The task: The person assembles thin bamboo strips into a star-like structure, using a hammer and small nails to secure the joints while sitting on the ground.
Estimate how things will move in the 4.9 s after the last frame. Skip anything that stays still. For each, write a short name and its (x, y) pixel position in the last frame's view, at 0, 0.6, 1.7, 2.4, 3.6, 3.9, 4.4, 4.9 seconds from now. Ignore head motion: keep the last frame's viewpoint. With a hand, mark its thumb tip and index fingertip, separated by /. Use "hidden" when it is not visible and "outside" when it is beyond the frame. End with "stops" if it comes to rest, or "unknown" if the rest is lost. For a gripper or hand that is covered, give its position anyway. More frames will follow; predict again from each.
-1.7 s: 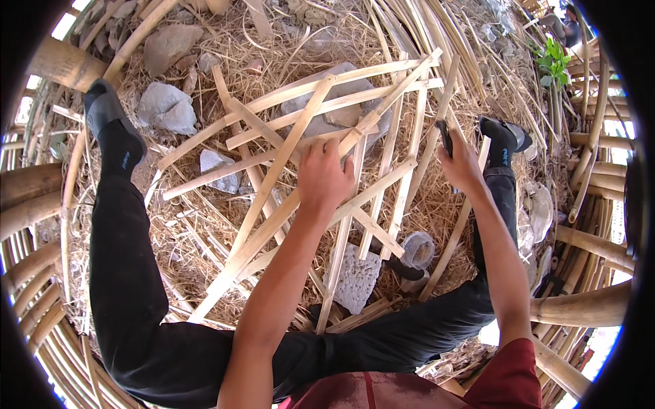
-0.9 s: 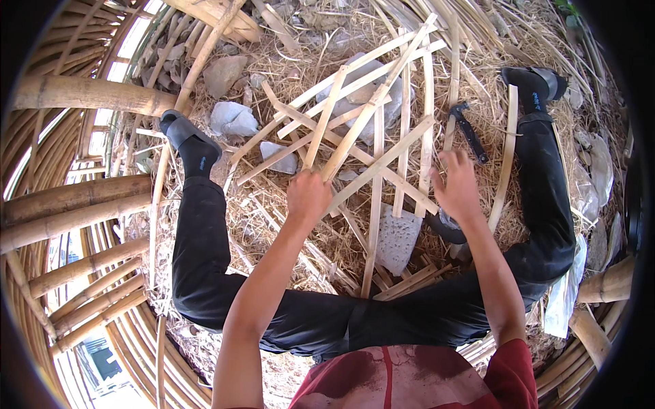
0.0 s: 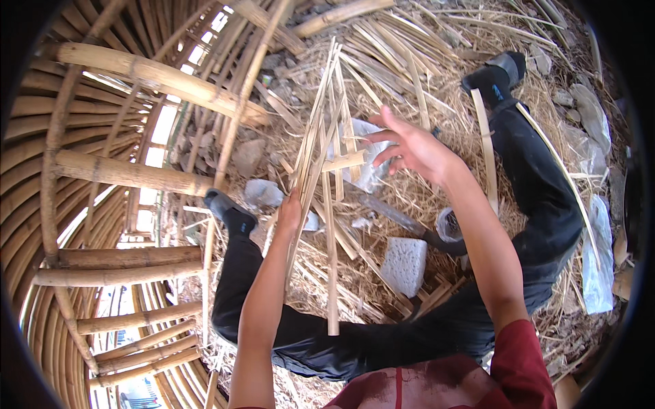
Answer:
star-like frame of bamboo strips: (315, 158) (239, 142) (287, 111) (326, 133) (322, 150) (337, 153) (345, 143) (343, 143)
left hand: (289, 188)/(297, 203) (240, 167)/(257, 176) (280, 113)/(296, 134) (341, 222)/(340, 231) (297, 210)/(316, 227) (325, 213)/(343, 231) (356, 194)/(371, 213) (362, 178)/(375, 193)
right hand: (385, 113)/(374, 129) (414, 170)/(407, 179) (305, 218)/(312, 206) (331, 194)/(341, 189) (304, 192)/(319, 197) (324, 197)/(332, 197) (358, 180)/(369, 178) (461, 183)/(465, 182)

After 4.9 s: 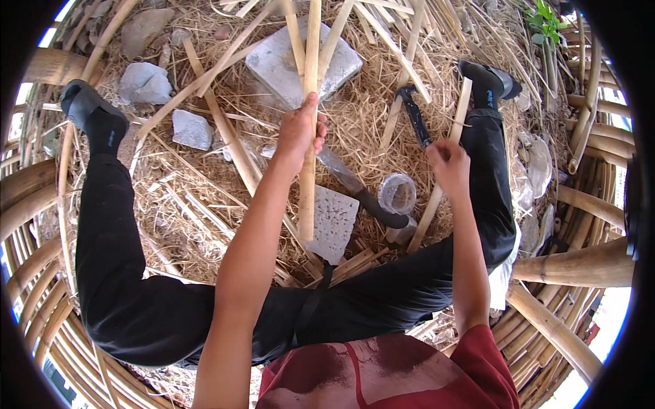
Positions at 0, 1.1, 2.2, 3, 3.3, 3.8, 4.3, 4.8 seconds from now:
star-like frame of bamboo strips: (312, 41) (313, 23) (319, 18) (315, 19) (316, 22) (318, 18) stops
small nail: hidden hidden (335, 77) (316, 81) (314, 80) (306, 77) (306, 89) (299, 87)
left hand: (316, 95)/(324, 121) (327, 95)/(336, 127) (328, 99)/(321, 111) (319, 101)/(308, 86) (318, 102)/(308, 90) (307, 86)/(306, 80) (308, 90)/(304, 87) (304, 85)/(295, 84)
right hand: (426, 155)/(427, 154) (409, 201)/(413, 202) (341, 81)/(338, 75) (324, 81)/(324, 77) (325, 83)/(324, 79) (318, 80)/(314, 74) (420, 134)/(428, 133) (345, 113)/(355, 100)

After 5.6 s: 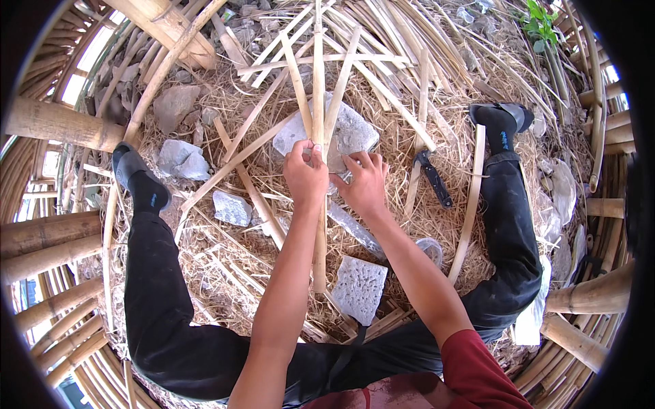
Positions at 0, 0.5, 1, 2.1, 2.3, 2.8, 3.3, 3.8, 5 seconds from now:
small black hammer: (434, 179) (434, 179) (434, 179) (434, 179) (434, 179) (434, 179) (434, 179) (434, 179) (421, 203)
small nail: (314, 149) hidden hidden hidden hidden (316, 146) (320, 147) (322, 147) (328, 143)
left hand: (317, 151)/(313, 148) (306, 149)/(302, 151) (289, 127)/(285, 131) (313, 146)/(305, 148) (309, 148)/(303, 152) (321, 150)/(318, 151) (325, 169)/(315, 158) (327, 156)/(322, 148) (329, 147)/(326, 145)
right hand: (334, 178)/(343, 159) (329, 177)/(340, 158) (317, 181)/(328, 171) (322, 196)/(331, 188) (330, 195)/(335, 182) (319, 140)/(321, 138) (327, 144)/(325, 140) (328, 144)/(322, 137) (417, 209)/(415, 206)

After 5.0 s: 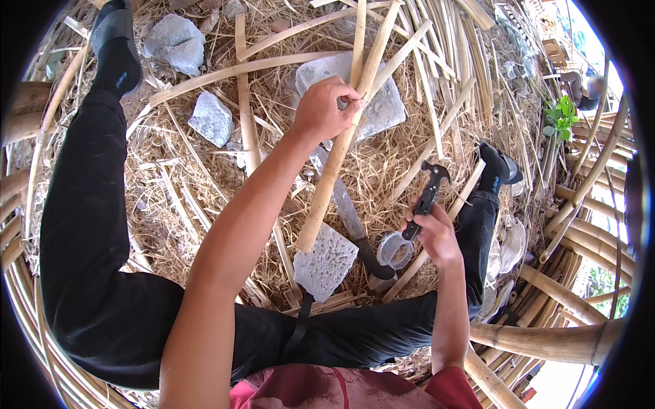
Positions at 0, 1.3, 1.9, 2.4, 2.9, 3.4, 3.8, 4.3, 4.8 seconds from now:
star-like frame of bamboo strips: (377, 51) (379, 54) (380, 59) (380, 54) (373, 55) (379, 56) (377, 60) (368, 63) (380, 60)
small black hammer: (425, 201) (418, 109) (400, 125) (413, 92) (491, 59) (416, 130) (505, 74) (517, 64) (465, 135)
left hand: (360, 104)/(358, 100) (355, 112)/(327, 95) (349, 124)/(339, 143) (348, 124)/(325, 125) (348, 126)/(330, 130) (362, 115)/(328, 136) (355, 114)/(332, 140) (352, 117)/(307, 136) (364, 117)/(325, 134)
right hand: (420, 205)/(414, 201) (411, 128)/(414, 131) (390, 143)/(393, 147) (406, 109)/(412, 119) (471, 72)/(462, 96) (405, 145)/(408, 152) (489, 82)/(483, 98) (486, 74)/(476, 93) (434, 133)/(428, 134)

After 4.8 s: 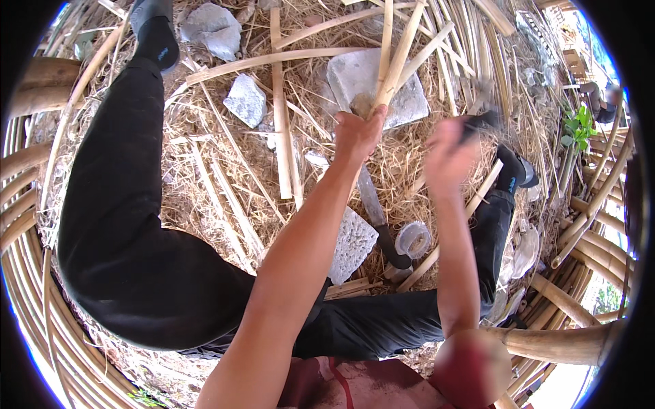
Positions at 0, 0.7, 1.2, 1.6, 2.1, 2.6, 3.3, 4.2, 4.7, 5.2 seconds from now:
star-like frame of bamboo strips: (400, 56) (393, 59) (400, 56) (398, 55) (383, 60) (397, 56) (384, 62) (401, 55) (395, 52) (395, 45)
small black hammer: (476, 124) (531, 113) (414, 106) (429, 102) (498, 81) (460, 128) (509, 90) (413, 109) (505, 93) (399, 97)
left hand: (384, 108)/(347, 124) (377, 106)/(340, 122) (377, 106)/(335, 115) (378, 105)/(346, 118) (369, 104)/(336, 126) (378, 106)/(338, 119) (365, 109)/(339, 126) (384, 99)/(355, 117) (370, 106)/(343, 124) (372, 104)/(345, 121)
right hand: (448, 120)/(443, 123) (517, 95)/(495, 96) (423, 117)/(432, 124) (425, 110)/(427, 122) (482, 77)/(472, 107) (445, 116)/(439, 120) (464, 94)/(458, 104) (415, 118)/(419, 129) (422, 114)/(424, 127) (397, 110)/(411, 120)

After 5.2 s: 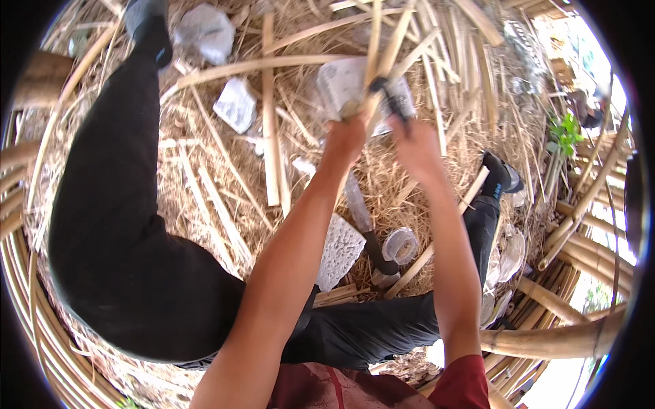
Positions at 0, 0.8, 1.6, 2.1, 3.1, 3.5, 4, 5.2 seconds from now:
star-like frame of bamboo strips: (391, 53) (437, 34) (499, 36) (519, 69) (510, 67) (487, 26) (377, 52) (534, 59)
small black hammer: (394, 105) (435, 205) (435, 229) stops
left hand: (366, 111)/(338, 128) (398, 120)/(369, 122) (382, 220)/(365, 222) (368, 269)/(349, 264) (370, 241)/(364, 239) (336, 272)/(321, 271) (343, 221)/(335, 231) (376, 250)/(370, 254)
right hand: (392, 118)/(404, 128) (422, 216)/(430, 215) (407, 183)/(418, 164) (464, 197)/(425, 162) (452, 174)/(460, 149) (422, 209)/(419, 202) (401, 206)/(398, 199) (596, 190)/(568, 130)

